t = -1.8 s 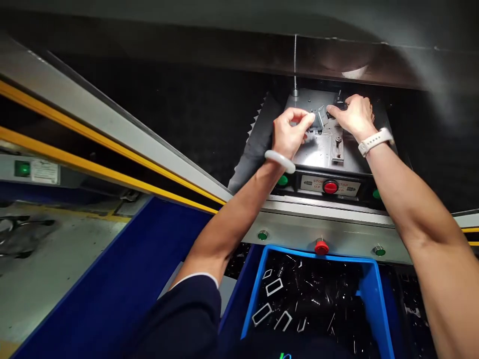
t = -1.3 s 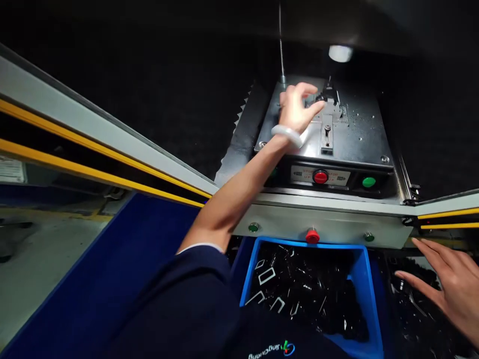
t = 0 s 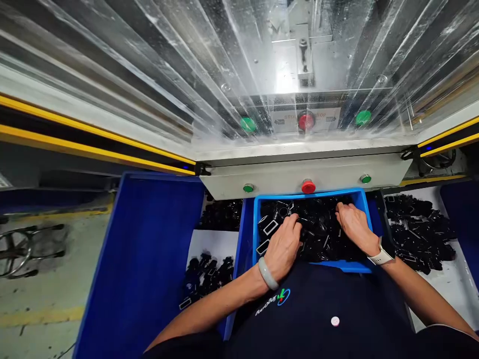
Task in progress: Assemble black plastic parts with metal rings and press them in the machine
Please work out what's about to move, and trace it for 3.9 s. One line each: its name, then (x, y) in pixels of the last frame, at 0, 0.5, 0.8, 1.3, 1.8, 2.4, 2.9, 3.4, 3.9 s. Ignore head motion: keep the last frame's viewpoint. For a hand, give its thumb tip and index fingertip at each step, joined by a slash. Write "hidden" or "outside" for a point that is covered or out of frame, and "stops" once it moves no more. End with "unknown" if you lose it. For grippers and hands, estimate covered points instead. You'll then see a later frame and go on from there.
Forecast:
black plastic part with metal ring: hidden (297, 224) (292, 208) (303, 202) (305, 184) outside outside stops
left hand: (293, 240)/(303, 233) (311, 226)/(298, 212) (293, 195)/(295, 202) (297, 191)/(301, 194) (302, 182)/(309, 187) outside (282, 24)/(275, 20) (249, 183)/(246, 174) (295, 209)/(288, 208)
right hand: (340, 212)/(339, 211) (352, 215)/(343, 213) (350, 206)/(343, 203) (318, 211)/(314, 206) (316, 195)/(316, 192) outside (389, 197)/(391, 174) (367, 174)/(372, 175) (318, 205)/(321, 205)

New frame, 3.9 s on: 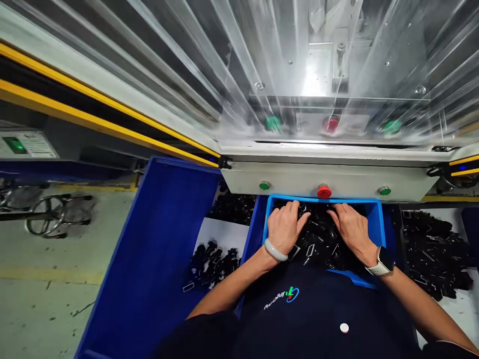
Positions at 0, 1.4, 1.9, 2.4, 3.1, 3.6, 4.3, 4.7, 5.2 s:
black plastic part with metal ring: hidden (316, 178) outside outside hidden hidden hidden hidden outside
black plastic part with metal ring: hidden hidden hidden hidden hidden hidden (321, 212) (324, 194) (306, 3)
left hand: (308, 212)/(300, 211) (328, 186)/(329, 176) outside (321, 46)/(315, 26) (269, 184)/(267, 173) (308, 218)/(313, 217) (322, 226)/(316, 208) (329, 202)/(325, 194) outside
right hand: (331, 212)/(333, 211) (326, 177)/(330, 176) outside (408, 219)/(410, 191) (380, 193)/(383, 190) (340, 215)/(336, 214) (352, 213)/(353, 209) (334, 202)/(336, 203) outside

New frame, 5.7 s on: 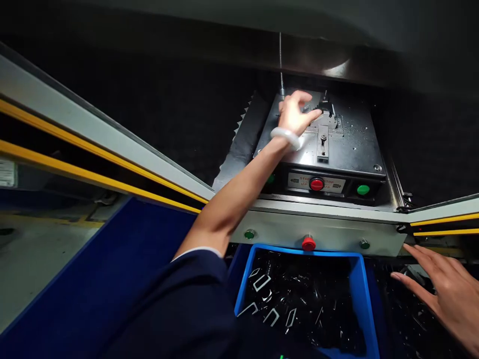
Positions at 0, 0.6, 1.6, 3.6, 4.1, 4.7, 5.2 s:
black plastic part with metal ring: hidden hidden (296, 274) (322, 111) (322, 111) hidden hidden
left hand: (317, 117)/(312, 107) (251, 231)/(254, 217) (293, 285)/(290, 260) (301, 113)/(315, 103) (271, 194)/(281, 187) (262, 250)/(258, 248) (275, 275)/(283, 266)
right hand: (399, 277)/(400, 242) (368, 242)/(369, 242) (323, 274)/(320, 274) unknown

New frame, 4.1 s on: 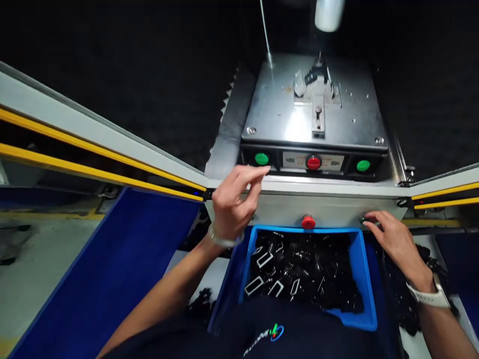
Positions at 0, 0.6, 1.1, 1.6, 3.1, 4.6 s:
black plastic part with metal ring: hidden hidden hidden (297, 250) (321, 66) hidden
left hand: (264, 171)/(275, 164) (263, 228)/(259, 226) (278, 250)/(285, 241) (289, 241)/(296, 241) (314, 77)/(308, 62) (294, 259)/(300, 247)
right hand: (367, 219)/(366, 217) (345, 233)/(346, 230) (328, 245)/(321, 241) (331, 260)/(318, 252) (394, 251)/(405, 215) (319, 248)/(319, 244)

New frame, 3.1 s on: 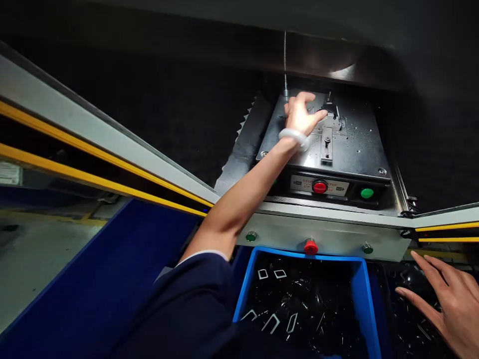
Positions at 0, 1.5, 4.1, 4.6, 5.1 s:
black plastic part with metal ring: hidden (307, 290) (325, 117) stops
left hand: (323, 117)/(319, 105) (295, 292)/(301, 277) (266, 207)/(268, 204) (254, 235)/(255, 222) (279, 289)/(275, 292)
right hand: (402, 289)/(410, 249) (319, 278)/(320, 273) unknown

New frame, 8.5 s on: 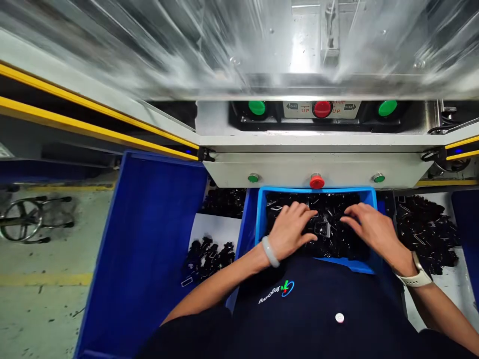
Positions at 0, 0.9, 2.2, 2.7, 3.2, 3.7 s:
black plastic part with metal ring: hidden (313, 210) outside outside outside hidden
left hand: (315, 234)/(317, 216) (313, 220)/(307, 206) outside unknown
right hand: (343, 215)/(346, 214) (351, 211)/(342, 205) outside unknown

